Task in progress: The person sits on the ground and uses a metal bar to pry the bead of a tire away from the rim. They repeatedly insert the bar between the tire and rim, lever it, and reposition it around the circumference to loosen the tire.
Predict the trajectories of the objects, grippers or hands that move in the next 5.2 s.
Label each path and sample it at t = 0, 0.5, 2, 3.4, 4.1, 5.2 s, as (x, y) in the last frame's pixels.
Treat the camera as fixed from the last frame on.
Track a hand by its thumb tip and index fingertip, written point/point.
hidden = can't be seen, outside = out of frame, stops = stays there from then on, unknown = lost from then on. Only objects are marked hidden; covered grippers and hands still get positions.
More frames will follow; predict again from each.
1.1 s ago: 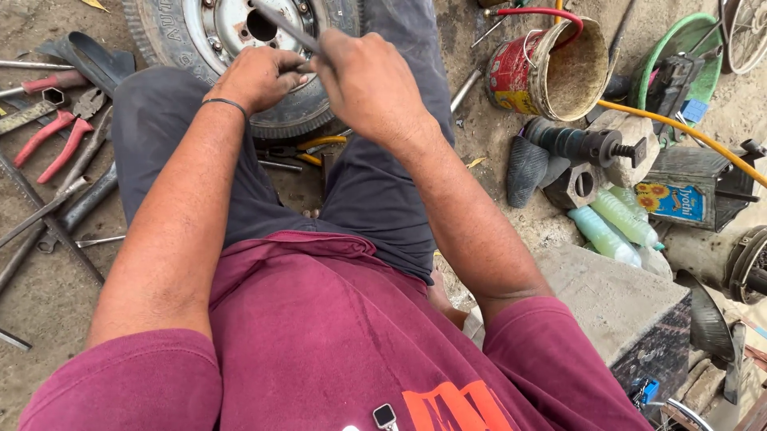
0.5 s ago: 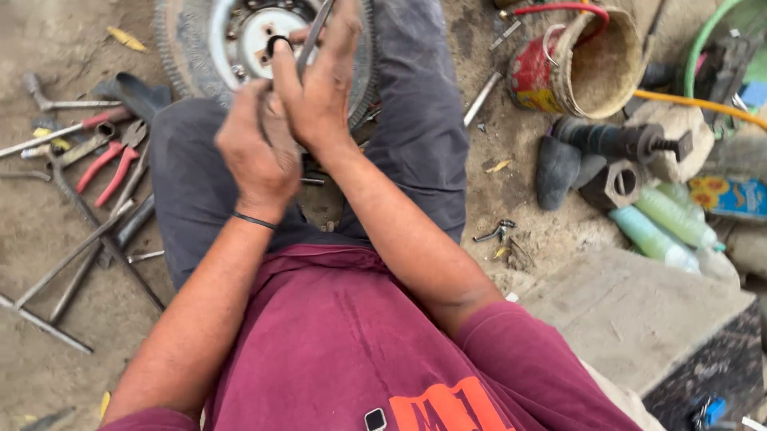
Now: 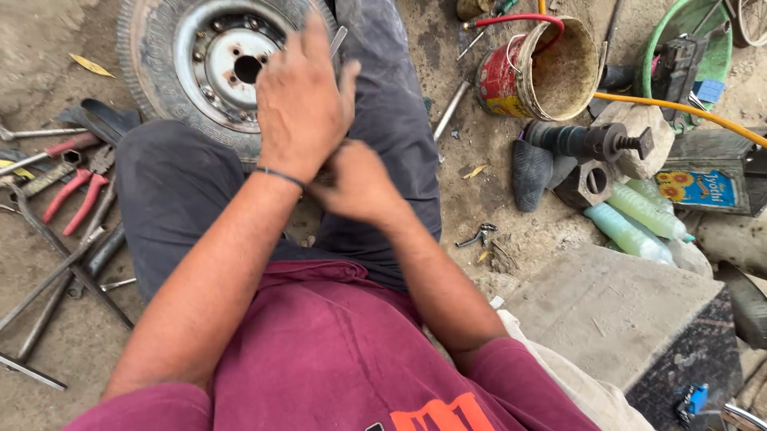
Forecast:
metal T-handle wrench bar: (321, 90) (292, 97) (276, 85) (291, 92) (277, 95) (288, 100)
left hand: (352, 65)/(320, 22) (309, 23)/outside (339, 63)/outside (306, 16)/outside (233, 92)/(224, 96) (312, 25)/(285, 21)
right hand: (304, 167)/(306, 151) (309, 143)/(311, 124) (358, 70)/(363, 22) (321, 138)/(325, 139) (320, 66)/(320, 73) (291, 171)/(299, 144)

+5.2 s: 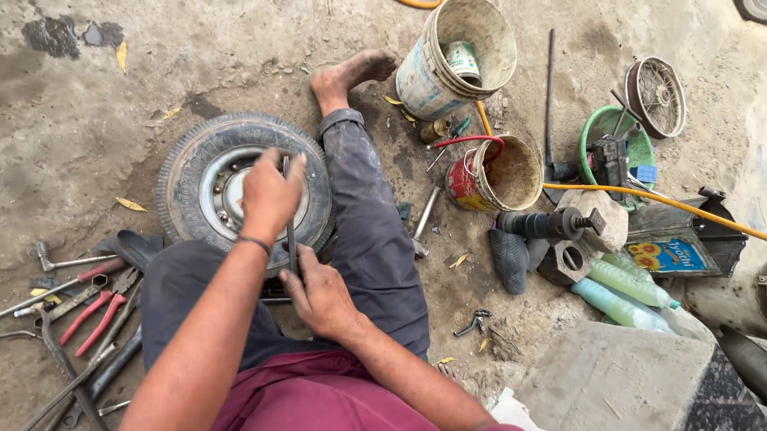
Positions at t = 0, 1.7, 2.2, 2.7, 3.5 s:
metal T-handle wrench bar: (290, 215) (286, 223) (252, 200) (264, 194) (283, 192)
left hand: (308, 162)/(287, 160) (306, 191)/(278, 140) (293, 189)/(275, 183) (297, 179)/(286, 182) (292, 155)/(307, 131)

